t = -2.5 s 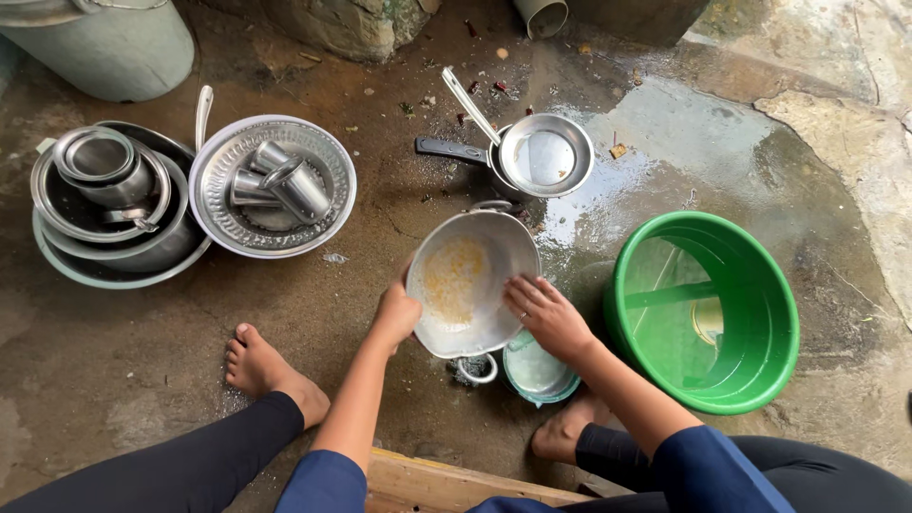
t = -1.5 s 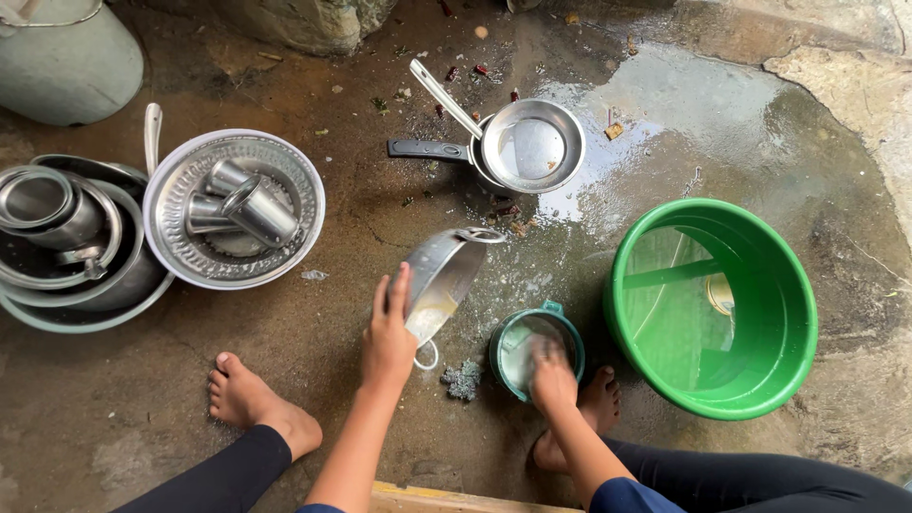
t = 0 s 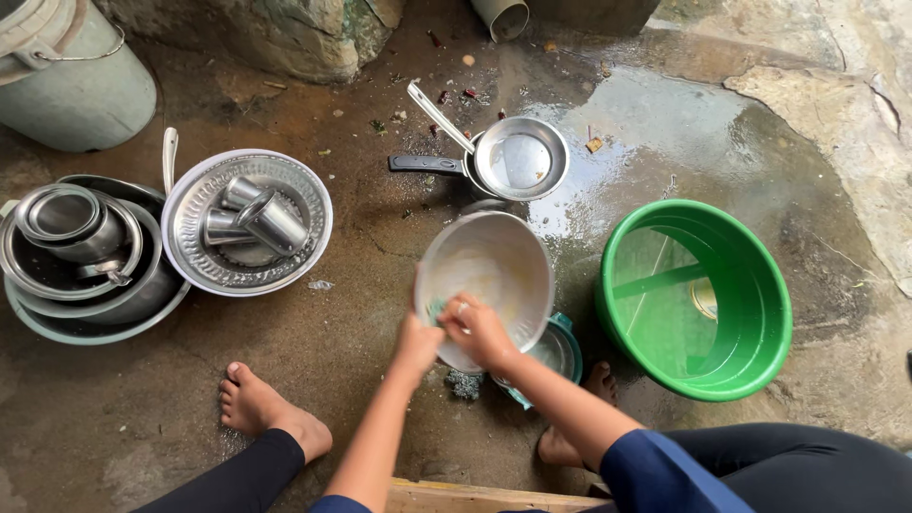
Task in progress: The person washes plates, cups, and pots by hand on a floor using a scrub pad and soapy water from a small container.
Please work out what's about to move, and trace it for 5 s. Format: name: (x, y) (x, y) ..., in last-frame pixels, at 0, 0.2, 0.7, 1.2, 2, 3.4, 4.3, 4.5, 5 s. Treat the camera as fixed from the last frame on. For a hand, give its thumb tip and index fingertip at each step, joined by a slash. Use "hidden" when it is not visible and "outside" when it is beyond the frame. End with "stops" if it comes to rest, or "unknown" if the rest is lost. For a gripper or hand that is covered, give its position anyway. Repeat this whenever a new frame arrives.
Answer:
aluminium wok with loop handles: (484, 289) (499, 296) (476, 288) (482, 287) (479, 295) (473, 292) (462, 297) (473, 295) (473, 286)
green scrub pad: (437, 309) (453, 293) (490, 256) (429, 314) hidden (519, 346) (528, 298) (442, 317) (494, 269)
left hand: (436, 332)/(421, 260) (446, 331)/(433, 262) (441, 330)/(421, 261) (438, 331)/(427, 272) (437, 331)/(423, 261) (436, 327)/(441, 262) (420, 331)/(405, 267) (430, 330)/(408, 267) (434, 335)/(414, 262)
right hand: (452, 330)/(450, 325) (485, 272)/(478, 271) (499, 290)/(490, 253) (452, 332)/(445, 323) (485, 280)/(486, 266) (510, 365)/(515, 344) (525, 308)/(525, 305) (451, 333)/(447, 325) (504, 255)/(497, 261)

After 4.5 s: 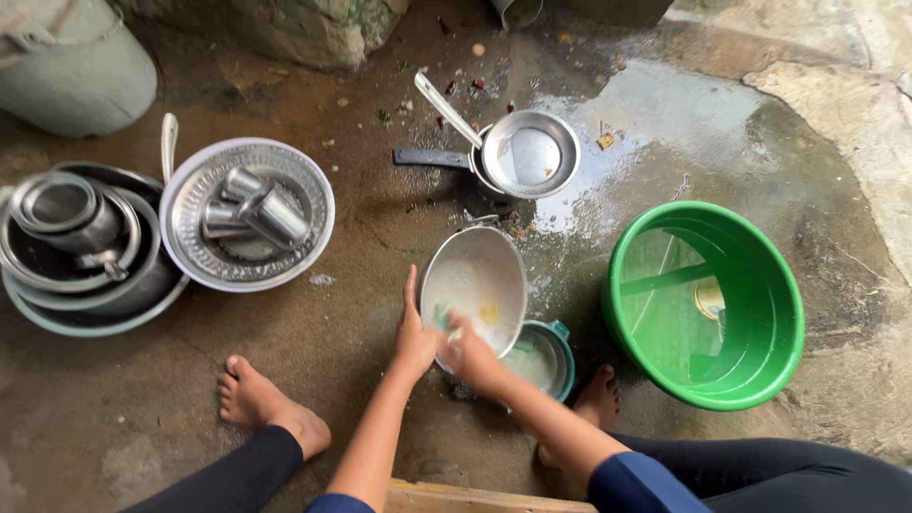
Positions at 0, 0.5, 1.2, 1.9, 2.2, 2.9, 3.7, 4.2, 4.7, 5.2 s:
aluminium wok with loop handles: (475, 296) (474, 288) (505, 295) (505, 298) (498, 317) (508, 297) (424, 241) (180, 176) (181, 184) (172, 213)
green scrub pad: (443, 316) (497, 270) hidden hidden hidden hidden hidden (397, 316) (420, 309) (490, 265)
left hand: (429, 330)/(410, 266) (433, 337)/(415, 262) (445, 336)/(431, 258) (443, 335)/(430, 253) (439, 339)/(441, 262) (453, 309)/(437, 264) (373, 275)/(353, 250) (182, 231)/(122, 240) (196, 234)/(132, 264) (396, 238)/(378, 207)
right hand: (451, 334)/(448, 325) (507, 256)/(500, 262) (470, 281)/(469, 269) (450, 299)/(446, 285) (514, 274)/(509, 271) (494, 245)/(498, 244) (407, 330)/(416, 310) (374, 304)/(401, 311) (396, 312)/(423, 314) (468, 265)/(479, 268)

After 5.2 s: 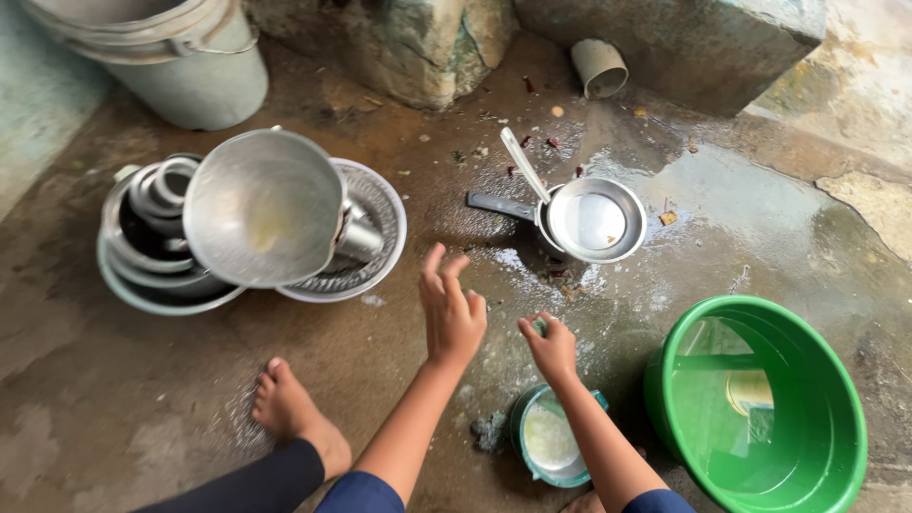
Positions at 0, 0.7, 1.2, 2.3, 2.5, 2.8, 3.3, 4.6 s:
green scrub pad: (540, 328) (514, 245) (511, 266) (535, 427) (530, 415) (530, 409) hidden hidden
small steel plate: (596, 219) (596, 219) (591, 210) (498, 309) (502, 315) (503, 336) (499, 329) (544, 376)
steel saucepan with black handle: (574, 224) (574, 224) (572, 218) (472, 326) stops
long steel serving spoon: (529, 170) (529, 170) (517, 186) (405, 346) stops
left hand: (464, 288)/(456, 258) (478, 316)/(475, 287) (464, 313)/(458, 284) (472, 344)/(449, 339) (478, 352)/(462, 327) (474, 356)/(457, 318) (472, 347)/(456, 310) (487, 346)/(491, 330)
right hand: (519, 323)/(528, 328) (520, 221)/(509, 233) (517, 247)/(513, 259) (543, 428)/(565, 415) (527, 439)/(529, 437) (527, 434)/(516, 422) (523, 440)/(519, 429) (492, 348)/(489, 304)

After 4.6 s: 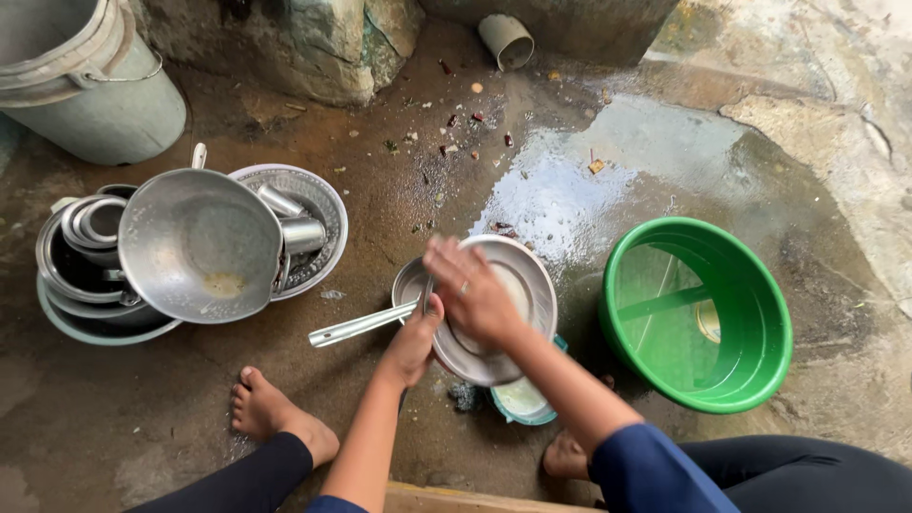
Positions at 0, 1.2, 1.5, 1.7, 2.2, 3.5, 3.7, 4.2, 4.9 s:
green scrub pad: hidden hidden hidden hidden (537, 355) (460, 328) hidden hidden hidden
small steel plate: (492, 309) (458, 275) (451, 300) (479, 323) (452, 317) (459, 307) (478, 321) (449, 287) (491, 315)
left hand: (437, 296)/(443, 285) (420, 286)/(417, 264) (420, 299)/(396, 262) (434, 291)/(440, 295) (404, 287)/(413, 298) (406, 288)/(422, 304) (424, 290)/(436, 314) (381, 270)/(406, 288) (439, 284)/(446, 310)
right hand: (440, 295)/(429, 256) (456, 324)/(461, 301) (468, 340)/(477, 333) (484, 284)/(516, 293) (530, 345)/(528, 347) (469, 336)/(458, 321) (445, 290)/(439, 267) (487, 305)/(476, 289) (448, 271)/(441, 266)

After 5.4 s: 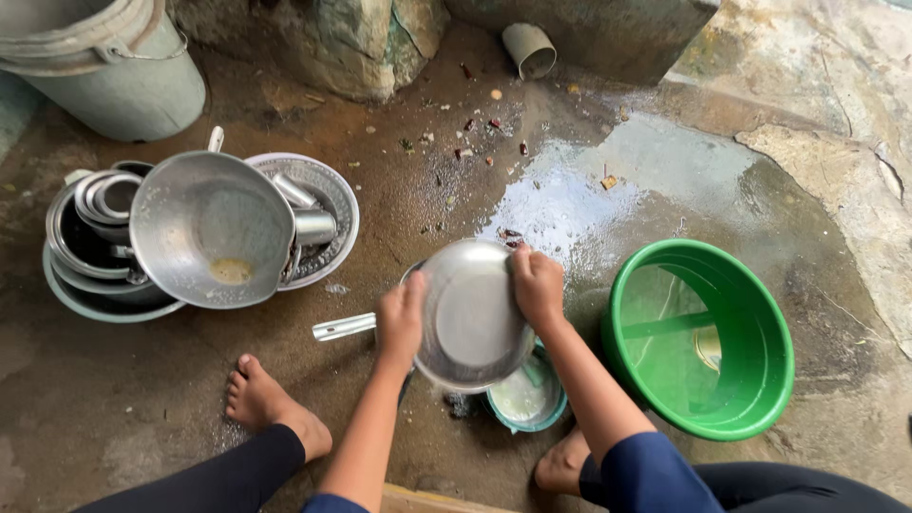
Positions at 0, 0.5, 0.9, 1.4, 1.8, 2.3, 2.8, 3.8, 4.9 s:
small steel plate: (473, 313) (451, 293) (449, 302) (445, 298) (491, 322) (477, 333) (487, 317) (342, 302) (345, 303)
long steel serving spoon: (353, 325) (353, 325) (353, 325) (353, 325) (353, 325) (353, 325) (353, 325) (353, 325) (460, 267)
left hand: (431, 277)/(433, 298) (383, 276)/(404, 286) (381, 281)/(404, 290) (373, 280)/(394, 281) (428, 288)/(444, 304) (425, 297)/(447, 310) (428, 292)/(457, 290) (329, 320)/(319, 323) (424, 351)/(409, 327)
right hand: (508, 252)/(514, 272) (511, 288)/(496, 299) (496, 298)/(493, 270) (461, 357)/(442, 333) (443, 301)/(433, 274) (503, 332)/(518, 326) (455, 304)/(461, 277) (487, 320)/(480, 308) (497, 372)/(516, 344)

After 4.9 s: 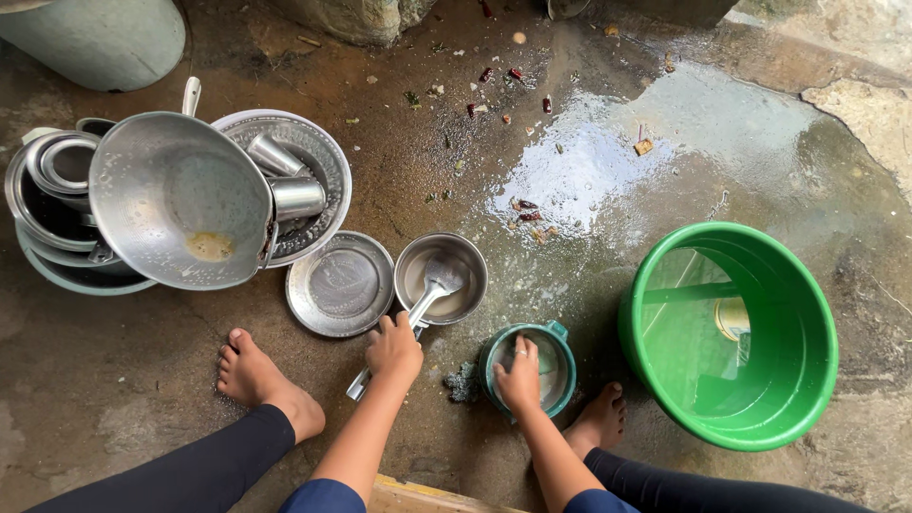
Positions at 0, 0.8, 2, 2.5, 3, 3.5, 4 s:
left hand: (418, 344)/(403, 318) (415, 337)/(406, 335) (451, 346)/(436, 342) (456, 349)/(440, 342) (466, 363)/(434, 372) (473, 335)/(463, 362) (474, 331)/(464, 359)
right hand: (497, 365)/(520, 336) (536, 312)/(537, 292) (523, 277)/(546, 235) (541, 277)/(561, 239) (534, 314)/(561, 300) (479, 304)/(479, 265) (491, 281)/(500, 238)

